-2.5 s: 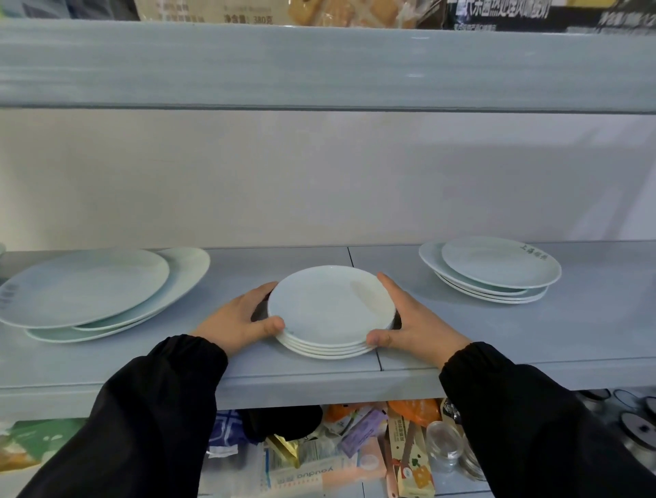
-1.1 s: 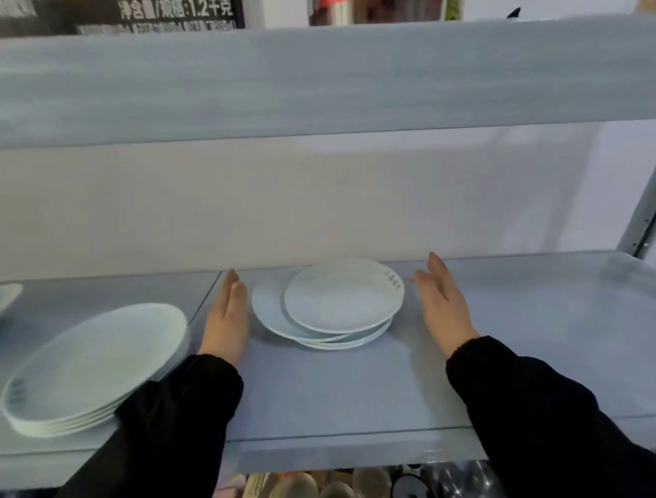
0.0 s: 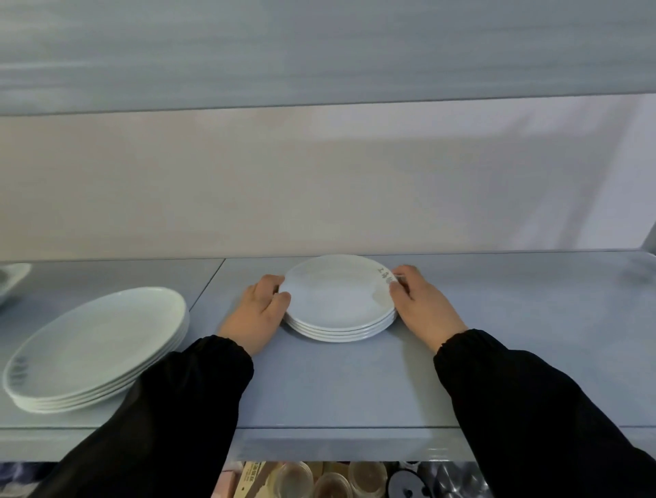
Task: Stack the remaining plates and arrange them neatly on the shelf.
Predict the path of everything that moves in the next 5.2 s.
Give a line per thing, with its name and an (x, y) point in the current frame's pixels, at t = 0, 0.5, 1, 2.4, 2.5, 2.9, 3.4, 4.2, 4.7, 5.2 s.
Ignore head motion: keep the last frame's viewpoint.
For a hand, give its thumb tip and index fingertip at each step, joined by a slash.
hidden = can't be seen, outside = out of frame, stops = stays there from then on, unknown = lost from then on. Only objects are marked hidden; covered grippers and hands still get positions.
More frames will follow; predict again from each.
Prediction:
stack of small white plates with lettering: (339, 297) (344, 301) (334, 316) (281, 343) (281, 344) (280, 342) (283, 342) (265, 329) stops
left hand: (283, 296)/(288, 287) (291, 303)/(300, 279) (271, 323)/(277, 311) (234, 405)/(219, 319) (233, 403)/(219, 319) (228, 391)/(215, 322) (223, 378)/(212, 321) outside outside outside
right hand: (393, 283)/(391, 276) (401, 291)/(383, 269) (390, 307)/(377, 281) (339, 330)/(341, 316) (340, 329)/(342, 315) (334, 336)/(330, 320) (335, 343)/(337, 320) (179, 314)/(209, 278) outside outside

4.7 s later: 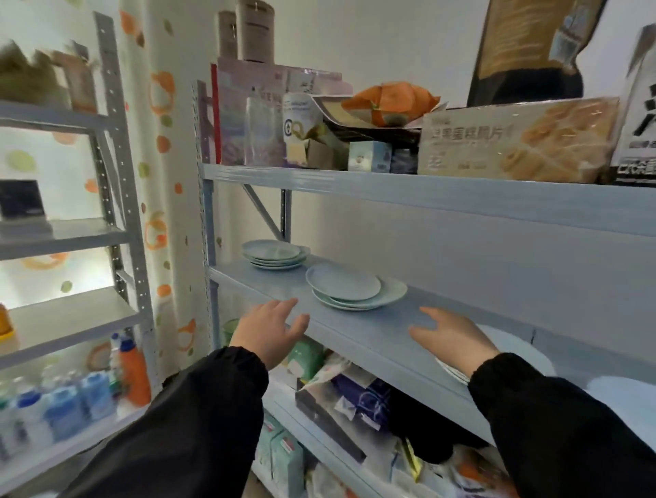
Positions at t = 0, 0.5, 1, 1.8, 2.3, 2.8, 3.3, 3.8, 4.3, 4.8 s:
stack of three large white plates: (352, 286) (352, 286) (352, 286) (352, 286) (354, 293) (359, 299) (361, 307) (372, 316) (379, 321) (383, 322)
left hand: (305, 313)/(295, 297) (271, 300)/(267, 287) (294, 274)/(289, 267) (309, 259)/(315, 260) (318, 270)/(326, 266) (318, 281)/(325, 281) (318, 286)/(330, 278) (325, 288)/(336, 285) (330, 304)/(341, 287) (328, 294)/(339, 284)
right hand: (412, 325)/(421, 302) (356, 309)/(371, 290) (352, 279)/(365, 269) (387, 280)/(402, 272) (377, 291)/(392, 287) (372, 301)/(385, 290) (377, 308)/(389, 295) (390, 316)/(401, 310) (397, 318)/(400, 315) (390, 313)/(394, 312)

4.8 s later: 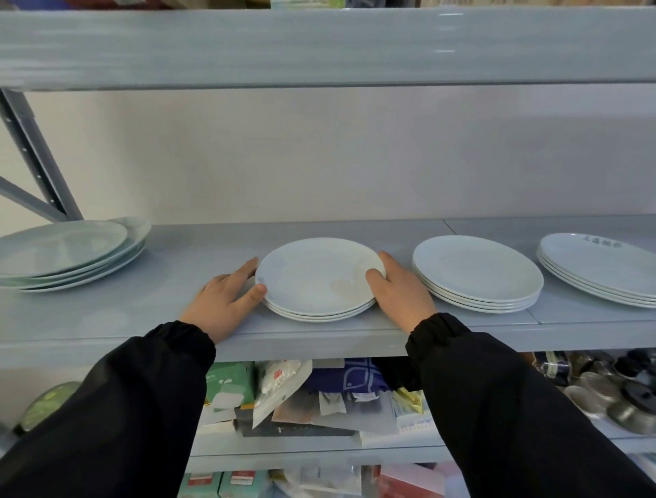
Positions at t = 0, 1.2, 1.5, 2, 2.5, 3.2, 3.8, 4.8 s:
stack of three large white plates: (320, 278) (314, 281) (314, 281) (314, 279) (330, 282) (390, 276) stops
left hand: (262, 283)/(254, 259) (264, 284)/(259, 258) (279, 307)/(261, 260) (268, 291)/(260, 260) (270, 291)/(262, 259) outside/(6, 208) outside (9, 261)/(9, 245)
right hand: (371, 271)/(368, 266) (368, 280)/(367, 265) (371, 279)/(369, 267) (363, 278)/(378, 247) (365, 281)/(374, 253) (211, 228)/(221, 196) (116, 228)/(134, 206) (128, 245)/(123, 234)

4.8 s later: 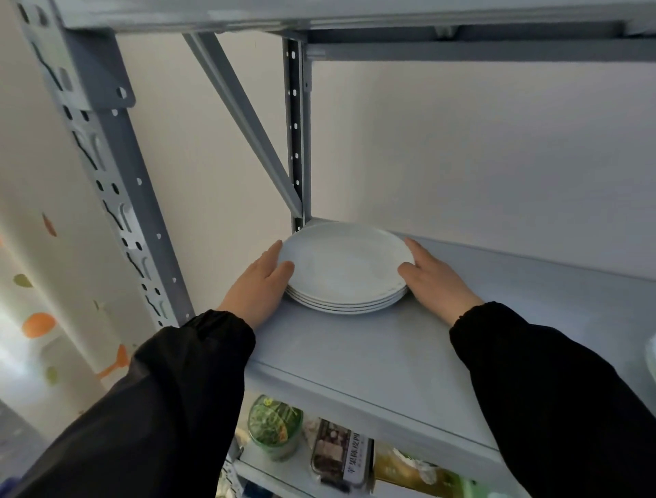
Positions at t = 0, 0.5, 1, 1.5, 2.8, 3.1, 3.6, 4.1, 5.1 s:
stack of three large white plates: (651, 357) (651, 357) (651, 357) (651, 357) (651, 357) (651, 357) (651, 357) (584, 345) outside
stack of four large white plates: (345, 267) (345, 268) (355, 278) (434, 313) (497, 346) (493, 341) stops
left hand: (287, 260)/(279, 237) (284, 269)/(281, 241) (286, 279)/(290, 252) (355, 300)/(356, 267) (413, 326)/(415, 303) (416, 309)/(407, 274) outside outside outside
right hand: (404, 266)/(390, 247) (406, 265)/(405, 237) (426, 278)/(425, 249) (530, 332)/(526, 292) (621, 385)/(613, 339) (627, 385)/(643, 329) outside outside outside

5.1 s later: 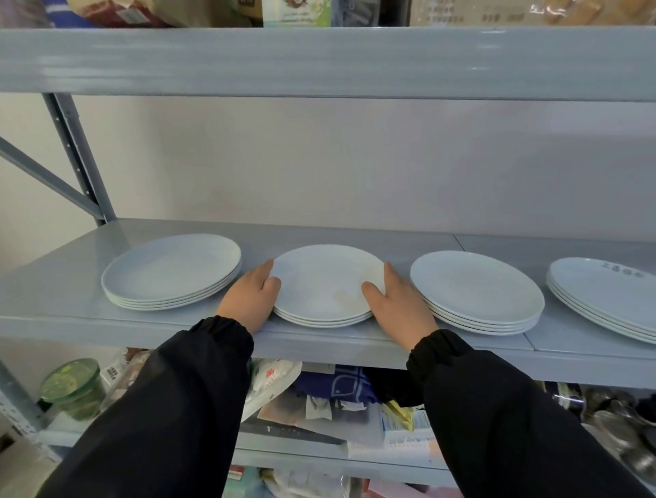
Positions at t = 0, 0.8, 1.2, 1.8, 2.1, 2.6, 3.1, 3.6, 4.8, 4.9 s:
stack of small white plates: (478, 291) (478, 291) (478, 291) (473, 290) (474, 292) (479, 294) (479, 295) (474, 296) (452, 292) (452, 292)
left hand: (271, 279)/(272, 258) (275, 263)/(270, 231) (448, 278)/(432, 248) (427, 280)/(417, 260) (425, 282)/(417, 263) (429, 284)/(423, 262) (432, 284)/(425, 262) (421, 335)/(420, 300) outside/(620, 244) outside/(620, 249)
right hand: (366, 282)/(387, 259) (395, 289)/(400, 247) (528, 272)/(532, 244) (529, 281)/(524, 261) (537, 290)/(522, 273) (543, 291)/(524, 277) (543, 294)/(524, 278) (551, 294)/(526, 275) outside/(647, 226) outside

